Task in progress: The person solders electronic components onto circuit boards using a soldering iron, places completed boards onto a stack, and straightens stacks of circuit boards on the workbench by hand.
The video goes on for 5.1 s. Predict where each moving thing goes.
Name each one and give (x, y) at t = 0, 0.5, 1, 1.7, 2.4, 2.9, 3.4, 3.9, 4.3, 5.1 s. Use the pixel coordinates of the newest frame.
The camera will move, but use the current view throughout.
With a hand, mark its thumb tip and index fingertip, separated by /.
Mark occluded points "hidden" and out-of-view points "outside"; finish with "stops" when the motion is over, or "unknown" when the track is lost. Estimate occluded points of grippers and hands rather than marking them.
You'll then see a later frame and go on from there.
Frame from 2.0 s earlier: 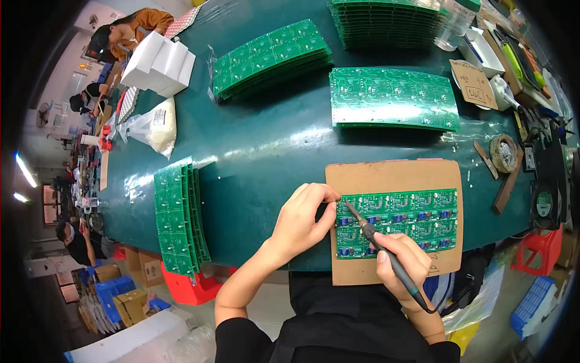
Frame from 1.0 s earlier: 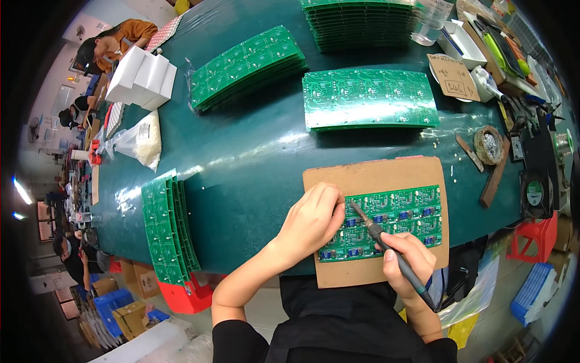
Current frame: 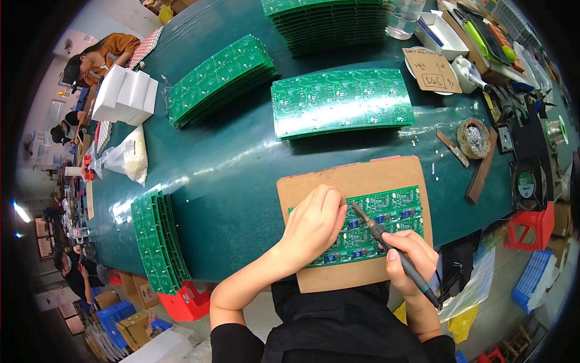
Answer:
soldering iron: (392, 250) (423, 245) (417, 244) (442, 240) (443, 241) (472, 229) (346, 284) (341, 284) (375, 283) (383, 283)
thin solder wire: (347, 202) (349, 201) (372, 199) (372, 198) (400, 192) (376, 200) (303, 234) (302, 234) (315, 236) (325, 236)
left hand: (342, 208)/(339, 202) (341, 211)/(341, 205) (365, 205)/(364, 199) (360, 207)/(364, 202) (390, 200)/(391, 196) (369, 208)/(367, 201) (293, 244)/(291, 241) (296, 243)/(295, 240) (311, 246)/(308, 241) (320, 242)/(319, 239)
right hand: (390, 249)/(388, 235) (420, 248)/(420, 233) (414, 245)/(412, 232) (439, 241)/(438, 228) (440, 240)/(439, 225) (466, 229)/(470, 218) (341, 284)/(342, 277) (337, 285)/(335, 278) (370, 284)/(372, 275) (377, 283)/(379, 275)

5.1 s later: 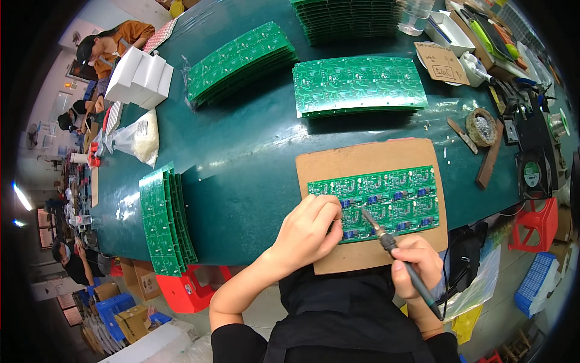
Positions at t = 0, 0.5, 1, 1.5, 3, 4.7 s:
soldering iron: (401, 260) (413, 258) (430, 255) (436, 252) (489, 221) (510, 195)
cardboard pad with red foam backing: (373, 206) (373, 206) (373, 206) (373, 206) (373, 206) (388, 200)
thin solder wire: (342, 213) (367, 208) (369, 212) (392, 205) (419, 196) (255, 201)
left hand: (336, 220)/(337, 216) (360, 215)/(361, 210) (361, 215)/(363, 211) (383, 212)/(386, 206) (409, 206)/(412, 203) (253, 199)/(253, 185)
right hand: (395, 260)/(397, 251) (406, 259)/(410, 250) (425, 257)/(428, 248) (428, 253)/(432, 246) (485, 216)/(484, 209) (469, 227)/(489, 212)

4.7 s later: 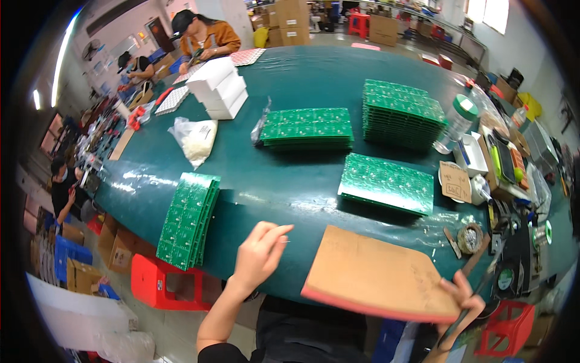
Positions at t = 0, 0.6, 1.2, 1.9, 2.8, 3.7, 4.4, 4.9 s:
soldering iron: (478, 289) (458, 200) (454, 200) (433, 265) (361, 292) (365, 292) (372, 293) (391, 296)
cardboard pad with red foam backing: (381, 277) (395, 184) (393, 184) (369, 278) stops
green circuit board panel: (387, 183) hidden hidden (371, 267) (367, 277) stops
thin solder wire: (286, 240) (288, 262) (288, 260) (268, 278) (320, 240) (327, 246) (348, 251) (365, 254)
left hand: (286, 239)/(291, 229) (347, 170)/(351, 163) (349, 172)/(348, 166) (310, 250)/(319, 252) (318, 241)/(318, 237) (320, 250)/(322, 247) (341, 254)/(342, 250) (359, 258)/(359, 252)
right hand: (438, 308)/(457, 301) (446, 189)/(458, 190) (436, 192)/(450, 191) (422, 290)/(427, 285) (360, 297)/(363, 282) (361, 293)/(364, 279) (373, 295)/(375, 283) (390, 297)/(391, 285)

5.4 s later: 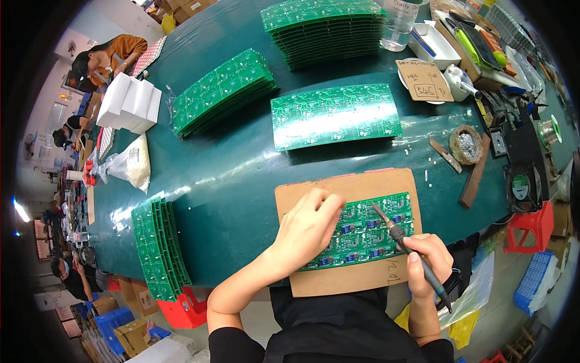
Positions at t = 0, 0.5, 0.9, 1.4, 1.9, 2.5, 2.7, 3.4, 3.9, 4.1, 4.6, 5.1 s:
soldering iron: (411, 251) (408, 249) (436, 246) (432, 244) (455, 233) (337, 285) (334, 286) (362, 287) (384, 284) (387, 283) (385, 283) (412, 279)
thin solder wire: (344, 203) (365, 205) (380, 201) (390, 199) (353, 210) (297, 238) (295, 239) (319, 241) (324, 239) (340, 236) (345, 236) (365, 229)
left hand: (338, 214)/(336, 208) (360, 210)/(357, 204) (373, 212)/(373, 204) (382, 206)/(381, 201) (344, 216)/(346, 209) (289, 244)/(288, 241) (290, 244)/(289, 242) (312, 246)/(311, 241) (316, 246)/(315, 243) (332, 244)/(331, 239) (338, 241)/(338, 238) (358, 237)/(357, 232)
right hand: (409, 255)/(407, 240) (406, 252)/(404, 238) (434, 250)/(433, 236) (432, 244)/(431, 231) (450, 236)/(454, 225) (333, 286)/(334, 279) (331, 288)/(331, 280) (358, 286)/(359, 279) (378, 286)/(381, 277) (383, 285)/(386, 276) (379, 284)/(381, 276) (407, 280)/(410, 271)

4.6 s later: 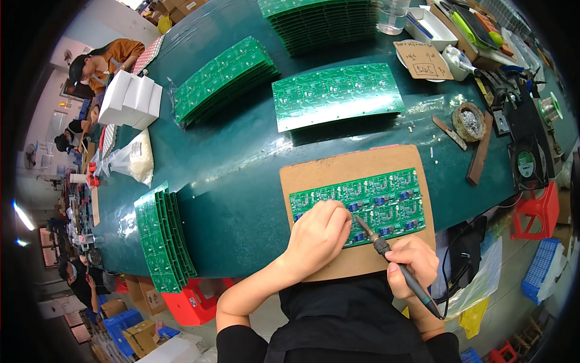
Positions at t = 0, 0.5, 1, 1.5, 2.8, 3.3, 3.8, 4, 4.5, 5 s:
soldering iron: (396, 262) (424, 257) (442, 253) (444, 250) (484, 165) (484, 162) (484, 158) (469, 160) (451, 105) (423, 95)
cardboard pad with red foam backing: (357, 212) (357, 212) (357, 212) (357, 212) (359, 208) (355, 199) (378, 198) (387, 196) (355, 104) (343, 99)
green circuit board panel: (359, 209) (359, 209) (359, 209) (359, 209) (137, 256) (157, 238) stops
thin solder wire: (353, 215) (373, 207) (381, 206) (401, 201) (161, 261) (202, 209) (242, 166) (256, 152) (257, 238) (265, 222)
left hand: (345, 221)/(345, 218) (365, 216)/(364, 211) (370, 217)/(373, 211) (392, 210)/(395, 203) (157, 265)/(156, 272) (173, 250)/(165, 255) (212, 215)/(213, 208) (262, 138)/(265, 134) (265, 117)/(276, 101) (279, 107)/(277, 94)
right hand: (390, 263)/(392, 254) (418, 258)/(421, 249) (435, 255)/(439, 245) (439, 251)/(442, 243) (484, 185)/(474, 172) (428, 235)/(430, 209) (495, 193)/(487, 171) (464, 172)/(459, 160) (433, 100)/(445, 99) (404, 88)/(417, 84)

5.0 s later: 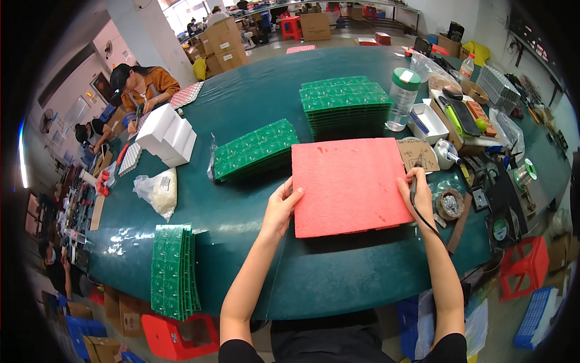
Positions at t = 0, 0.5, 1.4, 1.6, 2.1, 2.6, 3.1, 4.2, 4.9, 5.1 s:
soldering iron: (413, 186) (420, 182) (413, 255) (414, 254) (352, 298) (343, 294) (369, 295) (385, 292) (408, 288) (405, 288)
cardboard pad with red foam backing: (351, 187) (353, 187) (359, 276) stops
thin solder wire: (275, 277) (276, 277) (264, 310) (261, 313) (303, 260) (310, 262) (321, 263) (350, 258) (366, 255) (370, 255)
left hand: (302, 187)/(301, 175) (304, 190)/(305, 184) (294, 282)/(310, 283) (296, 286)/(311, 282) (299, 260)/(297, 259) (305, 264)/(303, 262) (316, 266)/(314, 261) (345, 263)/(343, 257) (361, 259)/(359, 253) (365, 261)/(363, 255)
right hand: (399, 181)/(410, 177) (399, 182)/(412, 175) (412, 275)/(416, 272) (413, 278)/(416, 274) (350, 300)/(349, 287) (340, 297)/(337, 283) (366, 296)/(365, 283) (383, 293)/(380, 281) (405, 290)/(403, 281) (402, 290)/(400, 280)

